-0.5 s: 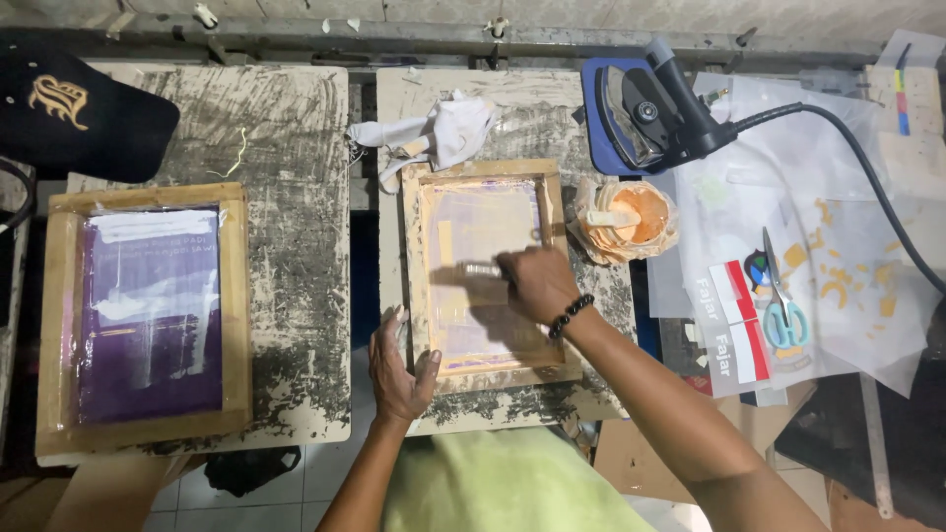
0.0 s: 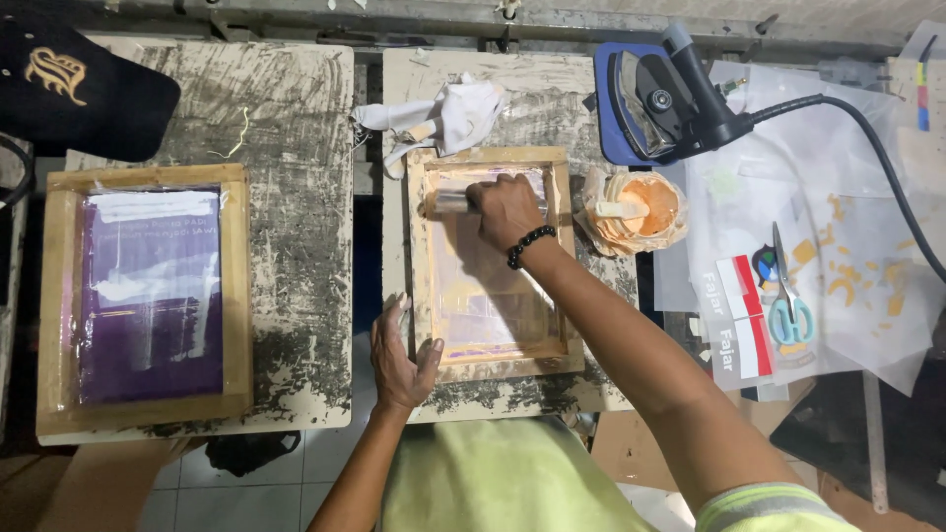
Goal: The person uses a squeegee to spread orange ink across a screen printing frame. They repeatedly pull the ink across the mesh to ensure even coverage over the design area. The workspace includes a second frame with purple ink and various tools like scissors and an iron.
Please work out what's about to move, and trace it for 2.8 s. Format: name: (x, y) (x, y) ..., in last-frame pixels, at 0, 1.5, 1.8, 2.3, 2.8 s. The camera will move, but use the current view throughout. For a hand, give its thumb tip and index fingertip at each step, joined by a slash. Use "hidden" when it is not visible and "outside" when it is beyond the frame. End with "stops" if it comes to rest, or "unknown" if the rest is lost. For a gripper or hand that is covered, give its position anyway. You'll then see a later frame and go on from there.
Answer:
small squeegee: (461, 201) (479, 214) (489, 286) (460, 210) (476, 254)
right hand: (487, 213)/(481, 208) (509, 229)/(504, 225) (517, 296)/(511, 294) (488, 227)/(484, 223) (503, 260)/(494, 258)

